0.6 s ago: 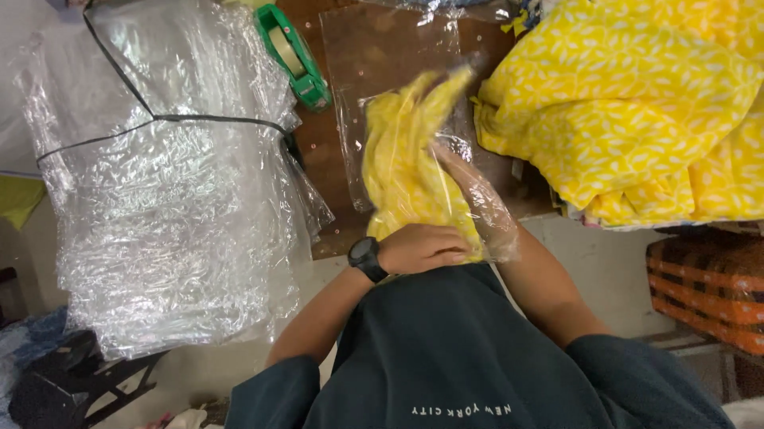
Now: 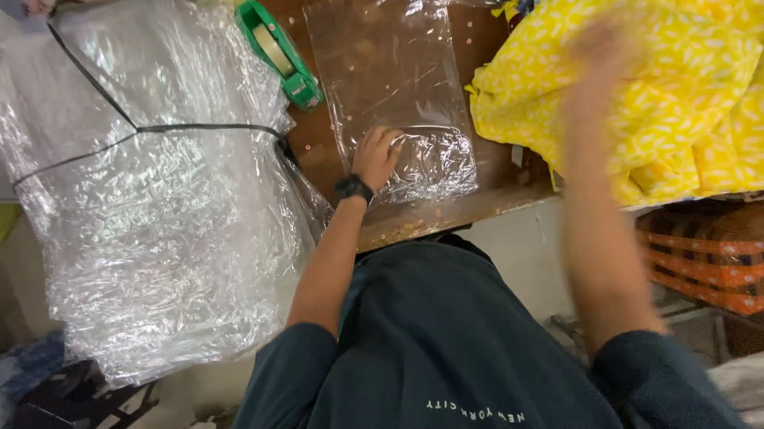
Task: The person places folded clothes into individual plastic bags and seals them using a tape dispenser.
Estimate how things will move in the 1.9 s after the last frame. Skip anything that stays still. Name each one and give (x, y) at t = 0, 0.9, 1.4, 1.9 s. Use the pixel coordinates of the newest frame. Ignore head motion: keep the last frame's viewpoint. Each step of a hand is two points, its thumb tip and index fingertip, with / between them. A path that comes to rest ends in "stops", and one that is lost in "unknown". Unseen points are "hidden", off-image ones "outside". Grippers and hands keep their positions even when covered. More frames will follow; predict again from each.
clear plastic bag: (392, 98) (405, 109) (410, 117) (420, 123)
left hand: (401, 150)/(402, 137) (406, 176)/(411, 152) (412, 176)/(417, 153) (441, 189)/(427, 154)
right hand: (602, 59)/(595, 35) (430, 207)/(445, 199) (453, 217)/(455, 215) (458, 220)/(457, 210)

